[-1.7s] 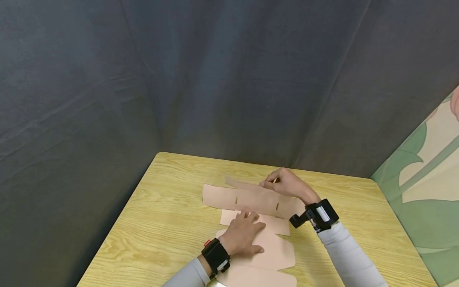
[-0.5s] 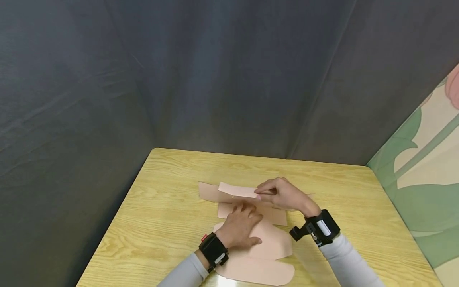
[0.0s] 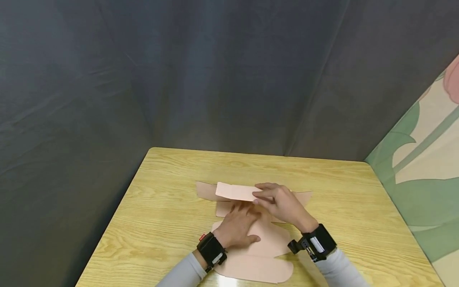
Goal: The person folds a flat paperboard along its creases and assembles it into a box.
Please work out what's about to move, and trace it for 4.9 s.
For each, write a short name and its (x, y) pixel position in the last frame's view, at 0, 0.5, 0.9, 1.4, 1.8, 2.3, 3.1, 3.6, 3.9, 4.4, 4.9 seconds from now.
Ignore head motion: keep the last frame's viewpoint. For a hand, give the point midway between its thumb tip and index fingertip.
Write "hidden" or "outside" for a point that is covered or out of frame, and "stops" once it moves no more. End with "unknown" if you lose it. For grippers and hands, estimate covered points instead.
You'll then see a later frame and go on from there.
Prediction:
left hand: (266, 226) (264, 224) (243, 202) (236, 199) stops

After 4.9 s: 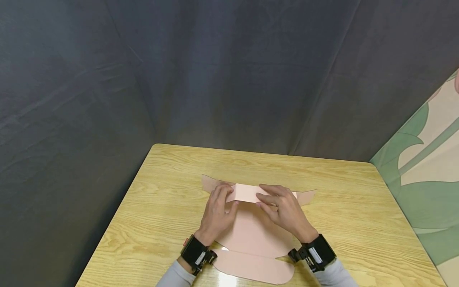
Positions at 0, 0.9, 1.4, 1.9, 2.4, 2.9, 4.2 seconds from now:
right hand: (262, 200) (263, 201) (263, 201) (256, 199) (241, 198) stops

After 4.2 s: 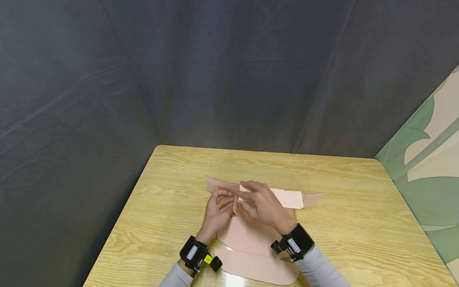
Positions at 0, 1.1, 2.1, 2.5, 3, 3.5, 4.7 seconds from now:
left hand: (236, 200) (242, 203) (244, 207) (243, 204) (242, 203) (237, 202) (228, 190)

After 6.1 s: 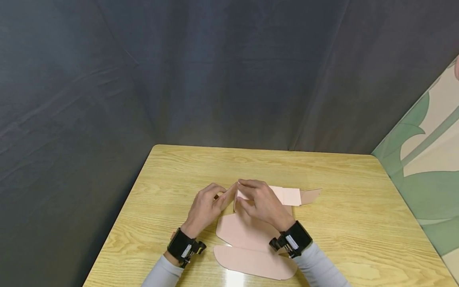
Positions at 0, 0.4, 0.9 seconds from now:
left hand: (232, 195) (236, 198) (240, 201)

